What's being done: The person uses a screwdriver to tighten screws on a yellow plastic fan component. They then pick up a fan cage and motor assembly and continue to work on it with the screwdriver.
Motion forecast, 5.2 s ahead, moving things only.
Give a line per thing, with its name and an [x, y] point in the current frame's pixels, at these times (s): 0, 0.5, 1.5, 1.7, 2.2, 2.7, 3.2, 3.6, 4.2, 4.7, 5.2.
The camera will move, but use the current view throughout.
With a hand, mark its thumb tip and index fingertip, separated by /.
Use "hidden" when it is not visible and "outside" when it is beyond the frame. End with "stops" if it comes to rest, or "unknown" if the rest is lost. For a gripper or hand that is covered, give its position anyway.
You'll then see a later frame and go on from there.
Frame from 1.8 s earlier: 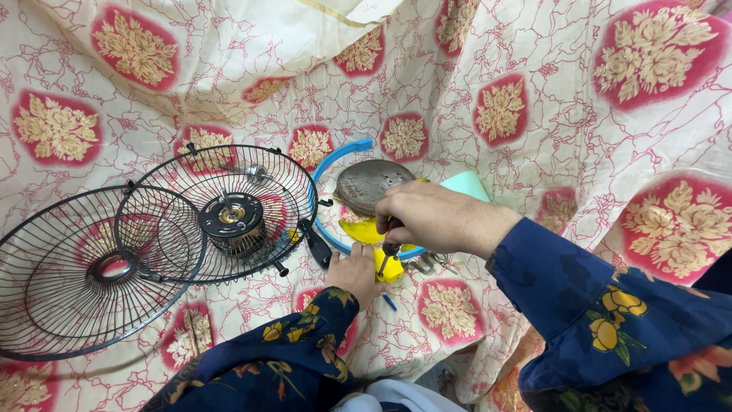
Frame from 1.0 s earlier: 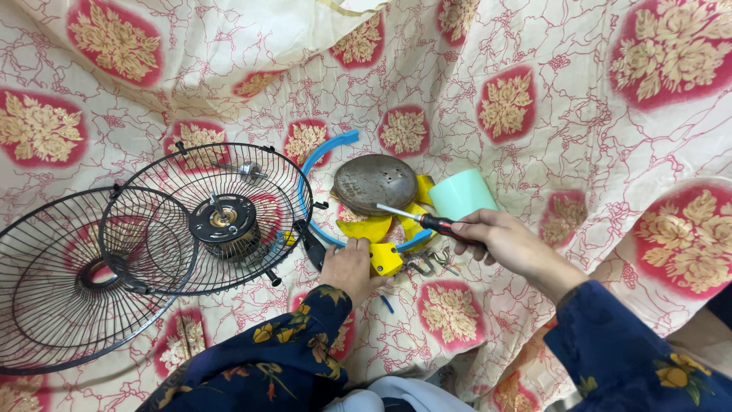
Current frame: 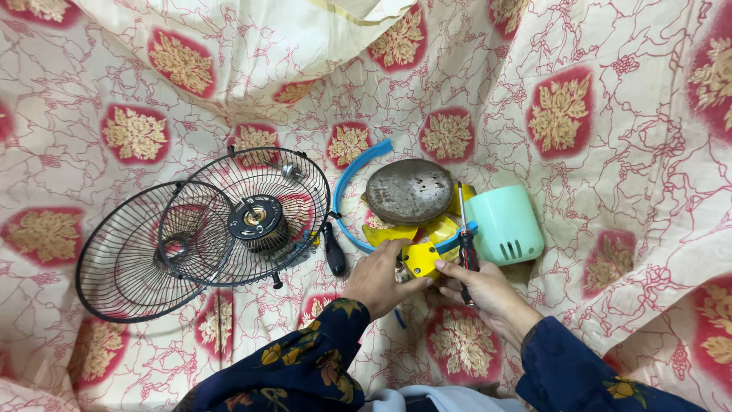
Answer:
red and black screwdriver: [467, 250] [459, 242] [453, 215] [470, 204] [441, 233] [426, 250] [405, 242] [408, 245] [411, 253] [417, 252] [424, 248]
yellow plastic clamp with curved blue band: [421, 260] [418, 256] [413, 260] [414, 262] [416, 270] [421, 270] [419, 271] [419, 273] [428, 274] stops
left hand: [428, 281]/[407, 240] [428, 279]/[403, 244] [417, 281]/[394, 242] [416, 283]/[399, 240] [418, 290]/[407, 256] [423, 292]/[411, 270] [424, 289]/[410, 270] [423, 291]/[410, 275] [425, 281]/[422, 272] stops
right hand: [445, 264]/[442, 263] [434, 261]/[440, 266] [464, 213]/[475, 199] [470, 193]/[484, 181] [440, 220]/[461, 208] [421, 239]/[440, 222] [403, 254]/[400, 216] [395, 254]/[400, 225] [389, 232]/[401, 218] [397, 230]/[416, 202] [426, 250]/[404, 205]

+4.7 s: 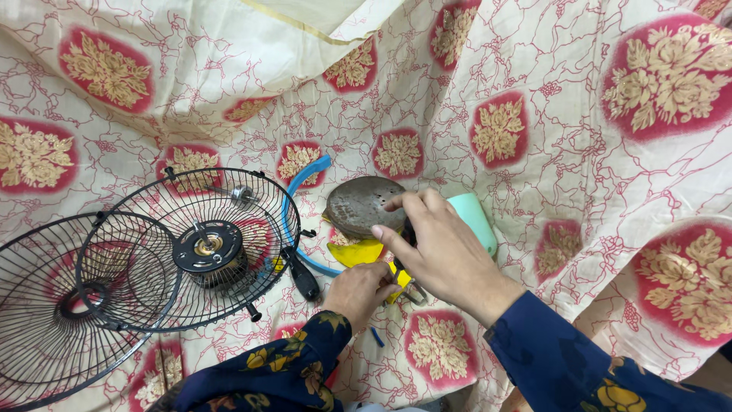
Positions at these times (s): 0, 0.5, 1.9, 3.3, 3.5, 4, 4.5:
red and black screwdriver: [400, 252] [406, 248] [442, 270] [429, 236] [423, 243] [410, 252] [406, 253]
left hand: [399, 289]/[386, 282] [392, 293]/[389, 282] [386, 296]/[384, 288] [388, 296]/[382, 279] [393, 301]/[384, 271] stops
right hand: [381, 232]/[393, 206] [408, 249]/[382, 210] [459, 282]/[446, 280] [438, 227]/[454, 204] [423, 235]/[444, 211] [404, 249]/[418, 221] [400, 253]/[408, 223]

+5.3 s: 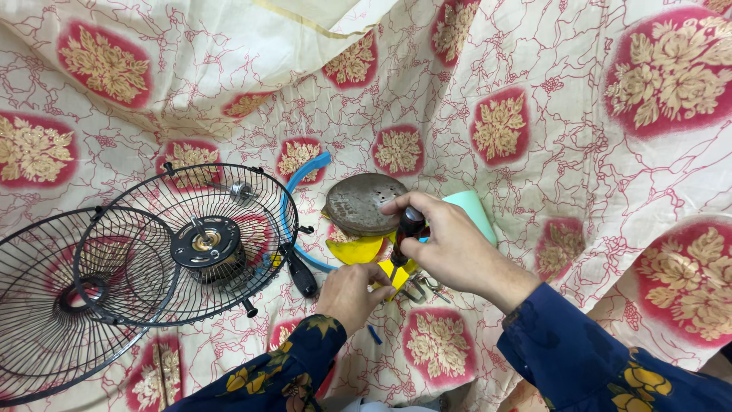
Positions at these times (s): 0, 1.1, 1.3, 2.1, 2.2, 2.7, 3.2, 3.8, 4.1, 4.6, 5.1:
left hand: [392, 293]/[383, 284] [389, 276]/[388, 266] [392, 276]/[391, 265] [393, 290]/[389, 275] [392, 287]/[389, 278] [391, 288]/[385, 282] [386, 293]/[384, 282] [386, 298]/[386, 276] [394, 301]/[383, 255] stops
right hand: [406, 243]/[389, 210] [388, 237]/[397, 202] [391, 237]/[400, 217] [407, 245]/[404, 210] [411, 244]/[403, 209] [398, 234]/[398, 208] [396, 238]/[398, 204] [399, 235]/[404, 202] [404, 242]/[400, 198] [405, 249]/[392, 209] [394, 244]/[390, 202]

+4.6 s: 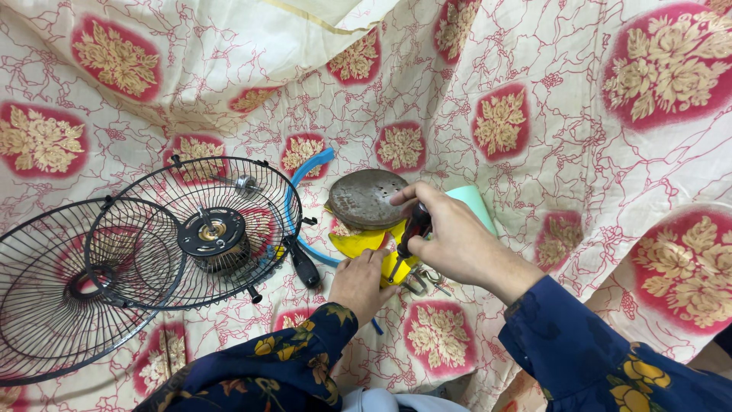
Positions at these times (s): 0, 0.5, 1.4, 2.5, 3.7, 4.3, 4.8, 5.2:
red and black screwdriver: [411, 237] [410, 237] [409, 236] [410, 238] [417, 244] [434, 229] [397, 262] [392, 260]
left hand: [397, 290]/[384, 250] [397, 289]/[385, 250] [397, 289]/[384, 251] [397, 290]/[385, 251] [398, 290]/[385, 270] [386, 284]/[387, 266] [388, 286]/[385, 279] [393, 281]/[382, 268]
right hand: [409, 240]/[396, 201] [399, 234]/[395, 193] [417, 243]/[395, 206] [391, 243]/[390, 194] [414, 234]/[415, 213] [463, 239]/[458, 233] [419, 278]/[417, 262] [409, 278]/[403, 260]

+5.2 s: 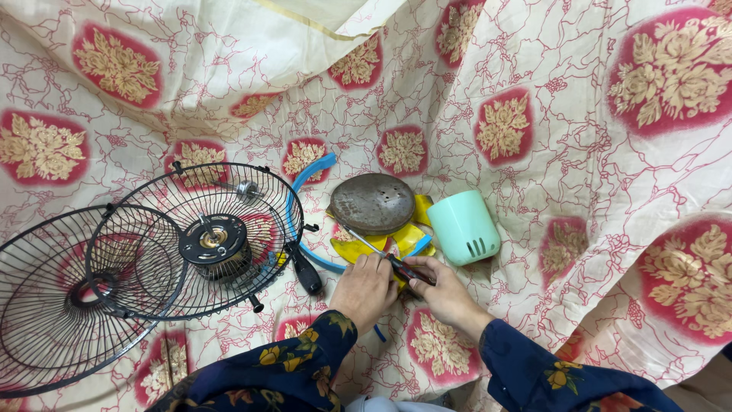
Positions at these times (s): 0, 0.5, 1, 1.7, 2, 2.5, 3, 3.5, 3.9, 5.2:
red and black screwdriver: [395, 263] [399, 263] [435, 247] [459, 255] [455, 258] [431, 232] [431, 231] [420, 234] [412, 235] [419, 231]
left hand: [395, 285]/[384, 272] [397, 265]/[386, 260] [395, 258]/[391, 255] [403, 293]/[382, 249] [397, 298]/[384, 259] [392, 304]/[381, 263] [393, 304]/[388, 262] stops
right hand: [412, 282]/[406, 263] [411, 293]/[408, 260] [421, 266]/[428, 277] [441, 286]/[452, 283] [445, 288]/[452, 283] [440, 254]/[440, 227] [425, 214]/[445, 196] [410, 222]/[428, 202] [395, 225]/[415, 213] [421, 234]/[402, 195]

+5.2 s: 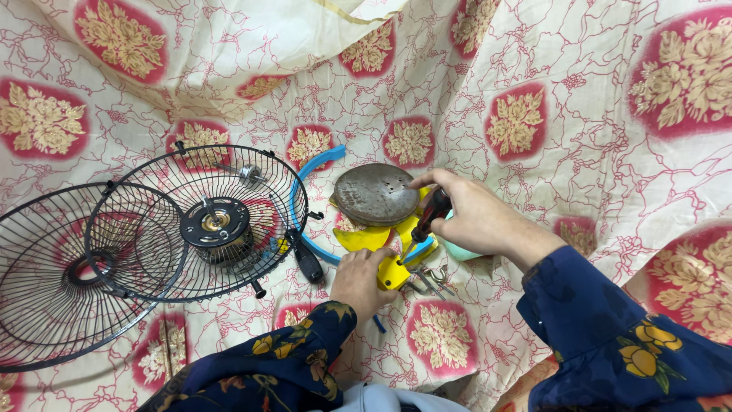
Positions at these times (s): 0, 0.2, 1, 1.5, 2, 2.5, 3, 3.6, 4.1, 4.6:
right hand: [429, 224]/[411, 184] [429, 215]/[442, 198] [414, 220]/[421, 202] [427, 231]/[409, 219] [410, 200]/[430, 198] [413, 227]/[400, 204] [425, 229]/[409, 213] [421, 225]/[416, 212] [417, 210]/[432, 202] [411, 230]/[411, 199]

